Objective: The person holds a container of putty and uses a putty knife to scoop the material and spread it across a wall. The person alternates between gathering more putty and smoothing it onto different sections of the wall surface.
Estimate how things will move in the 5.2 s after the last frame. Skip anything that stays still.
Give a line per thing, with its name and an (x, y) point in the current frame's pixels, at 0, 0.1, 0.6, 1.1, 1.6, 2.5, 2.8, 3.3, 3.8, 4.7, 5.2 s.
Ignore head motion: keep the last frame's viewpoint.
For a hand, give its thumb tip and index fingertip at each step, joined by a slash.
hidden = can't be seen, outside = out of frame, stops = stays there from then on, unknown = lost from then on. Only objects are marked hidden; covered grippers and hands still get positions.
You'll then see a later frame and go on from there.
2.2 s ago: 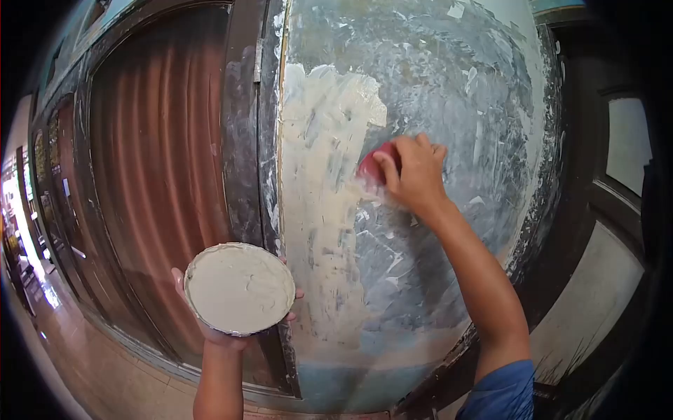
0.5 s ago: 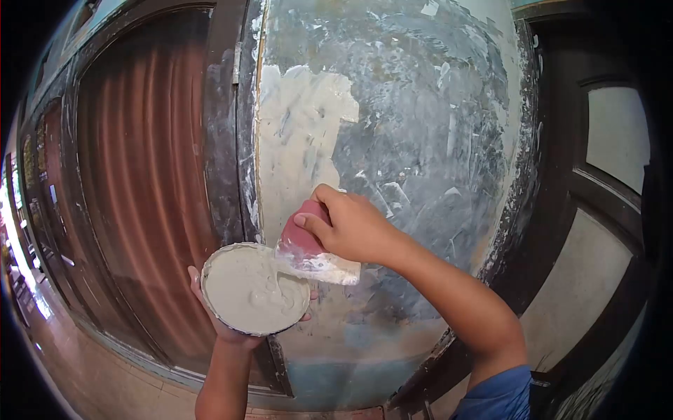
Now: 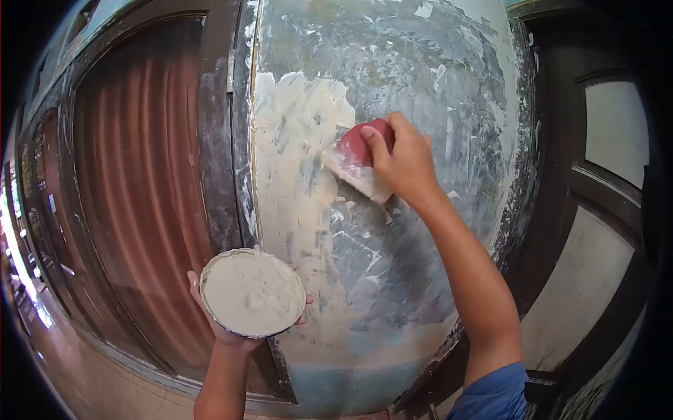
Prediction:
round putty container: (252, 293) (249, 294) (244, 295) (248, 292) (252, 292) (289, 287) (317, 293) (337, 298) (343, 309) (284, 294) (269, 286)
red plastic putty knife: (363, 160) (367, 158) (364, 168) (371, 159) (363, 166) (388, 190) (409, 235) (415, 260) (414, 260) (380, 138) (367, 138)
left hand: (186, 271)/(260, 249) (183, 274)/(258, 251) (179, 274)/(256, 251) (183, 271)/(261, 249) (181, 274)/(261, 251) (214, 267)/(293, 236) (235, 275)/(326, 244) (264, 280)/(337, 252) (271, 290)/(352, 263) (204, 279)/(287, 243) (195, 272)/(268, 236)
right hand: (364, 131)/(379, 130) (369, 132)/(384, 130) (367, 145)/(380, 144) (377, 135)/(388, 136) (361, 146)/(376, 144) (410, 189)/(409, 179) (426, 264)/(415, 252) (431, 296)/(411, 288) (431, 289)/(413, 282) (384, 122)/(394, 111) (372, 119)/(384, 111)

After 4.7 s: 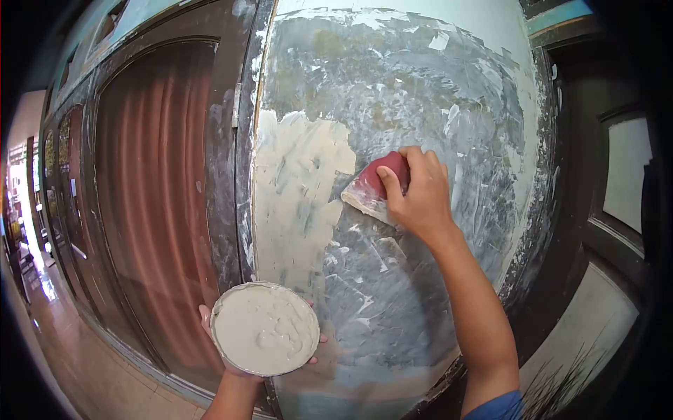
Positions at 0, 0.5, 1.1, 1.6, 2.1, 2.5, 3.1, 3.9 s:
round putty container: (265, 329) (252, 320) (236, 319) (231, 316) (233, 301) (260, 306) (271, 316) (234, 326)
red plastic putty knife: (377, 188) (365, 185) (360, 188) (367, 177) (357, 200) (329, 298) (315, 294) (371, 173)
left hand: (196, 303)/(275, 282) (188, 295)/(258, 273) (177, 293)/(244, 274) (171, 294)/(241, 274) (168, 274)/(243, 256) (192, 279)/(266, 260) (199, 289)/(268, 266) (167, 302)/(242, 279)
right hand: (383, 171)/(396, 159) (372, 166)/(386, 157) (365, 170)/(379, 161) (373, 155)/(388, 148) (366, 194)/(384, 179) (354, 298)/(347, 297) (328, 291)/(336, 275) (372, 154)/(389, 145)

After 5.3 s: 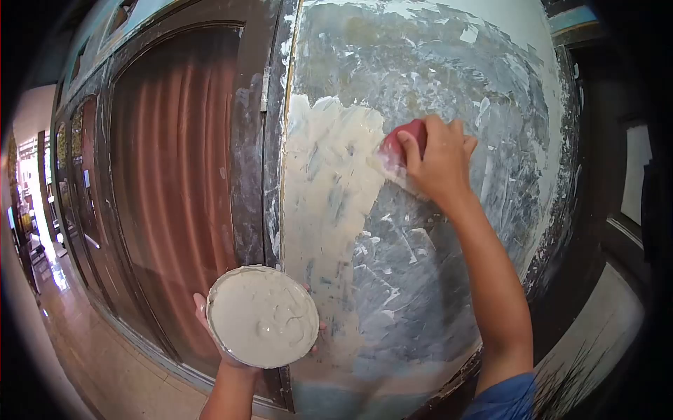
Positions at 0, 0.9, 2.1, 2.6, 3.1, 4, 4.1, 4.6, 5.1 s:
round putty container: (263, 317) (266, 316) (273, 323) (340, 357) (343, 399) (303, 384) (302, 382) (315, 385) (321, 391)
red plastic putty knife: (402, 155) (412, 163) (435, 161) (400, 310) (403, 353) (357, 370) (355, 371) (363, 379) (365, 379)
left hand: (191, 293)/(273, 268) (197, 289)/(278, 269) (210, 300)/(284, 277) (280, 336)/(355, 319) (284, 383)/(355, 365) (263, 363)/(315, 360) (261, 360)/(313, 358) (285, 356)/(335, 368) (293, 361)/(340, 373)
right hand: (401, 137)/(417, 132) (420, 137)/(437, 136) (441, 130)/(453, 132) (394, 285)/(401, 292) (402, 333)/(403, 336) (375, 386)/(357, 376) (375, 390)/(354, 380) (375, 401)/(355, 393) (376, 402)/(354, 392)

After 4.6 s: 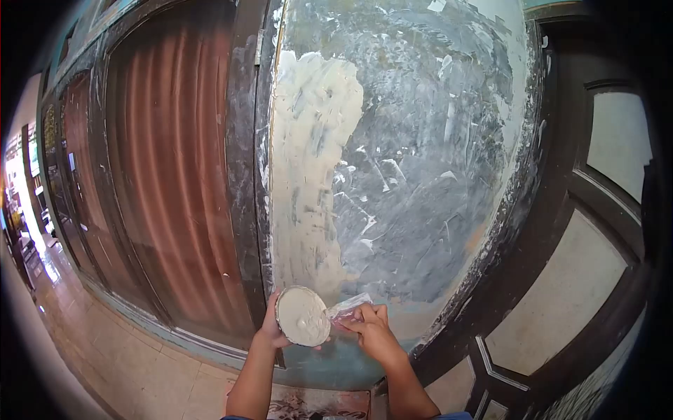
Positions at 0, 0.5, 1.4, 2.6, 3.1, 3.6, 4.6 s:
round putty container: (303, 316) (308, 322) (321, 330) (265, 319) (262, 320) (259, 321) (255, 322)
red plastic putty knife: (347, 310) (349, 308) (356, 309) (353, 299) stops
left hand: (274, 286)/(320, 298) (281, 290)/(325, 304) (293, 301)/(338, 310) (225, 310)/(268, 296) (223, 309)/(264, 295) (219, 308)/(263, 295) (212, 309)/(258, 297)
right hand: (360, 333)/(340, 323) (361, 333)/(340, 323) (362, 334)/(346, 320) (361, 303)/(360, 297) (362, 298)/(358, 292) (366, 301)/(364, 294) (361, 301)/(358, 295)

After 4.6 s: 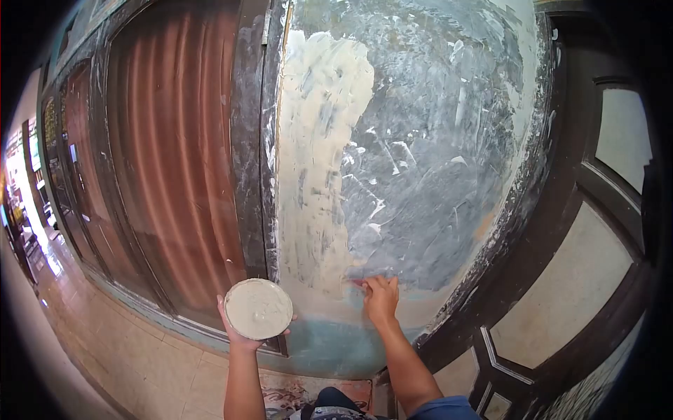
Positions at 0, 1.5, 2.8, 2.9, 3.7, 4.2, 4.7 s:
round putty container: (259, 309) (251, 310) (268, 299) (269, 300) (277, 302) (274, 303) (265, 309)
red plastic putty knife: (359, 282) (371, 274) (324, 297) (323, 298) (321, 307) (351, 288) (358, 298)
left hand: (215, 296)/(262, 283) (207, 297)/(258, 284) (222, 286)/(260, 272) (222, 284)/(264, 273) (233, 286)/(275, 277) (231, 291)/(280, 279) (223, 297)/(269, 286)
right hand: (368, 288)/(364, 281) (379, 278)/(378, 272) (339, 319)/(322, 309) (338, 321)/(321, 311) (341, 323)/(324, 313) (366, 295)/(360, 289) (363, 300)/(361, 296)

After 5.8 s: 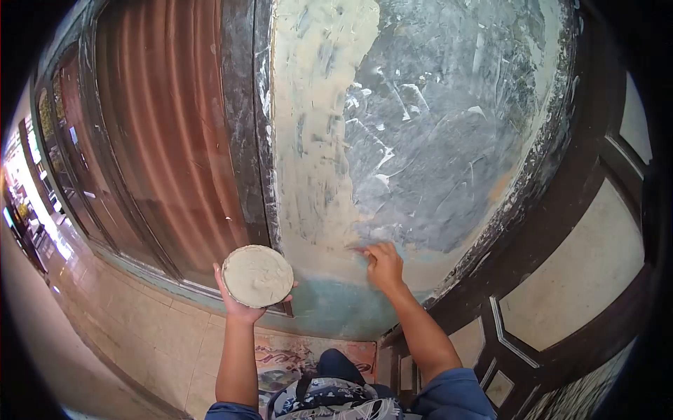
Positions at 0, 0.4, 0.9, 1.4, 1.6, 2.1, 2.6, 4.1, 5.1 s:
round putty container: (258, 276) (260, 275) (255, 272) (257, 269) (260, 269) (275, 263) (277, 265) (269, 269) (263, 266)
red plastic putty knife: (361, 249) (361, 255) (362, 248) (368, 249) (370, 239) (330, 262) (322, 270) (371, 246) (370, 252)
left hand: (212, 265)/(264, 250) (214, 261)/(268, 248) (208, 257)/(264, 243) (209, 255)/(265, 242) (213, 253)/(269, 241) (229, 243)/(276, 234) (233, 244)/(281, 238) (221, 250)/(280, 242) (214, 247)/(272, 238)
right hand: (369, 256)/(366, 251) (367, 261)/(363, 257) (370, 254)/(366, 250) (376, 254)/(374, 248) (383, 241)/(380, 235) (350, 288)/(327, 279) (345, 290)/(322, 283) (380, 249)/(380, 244) (378, 253)/(378, 250)

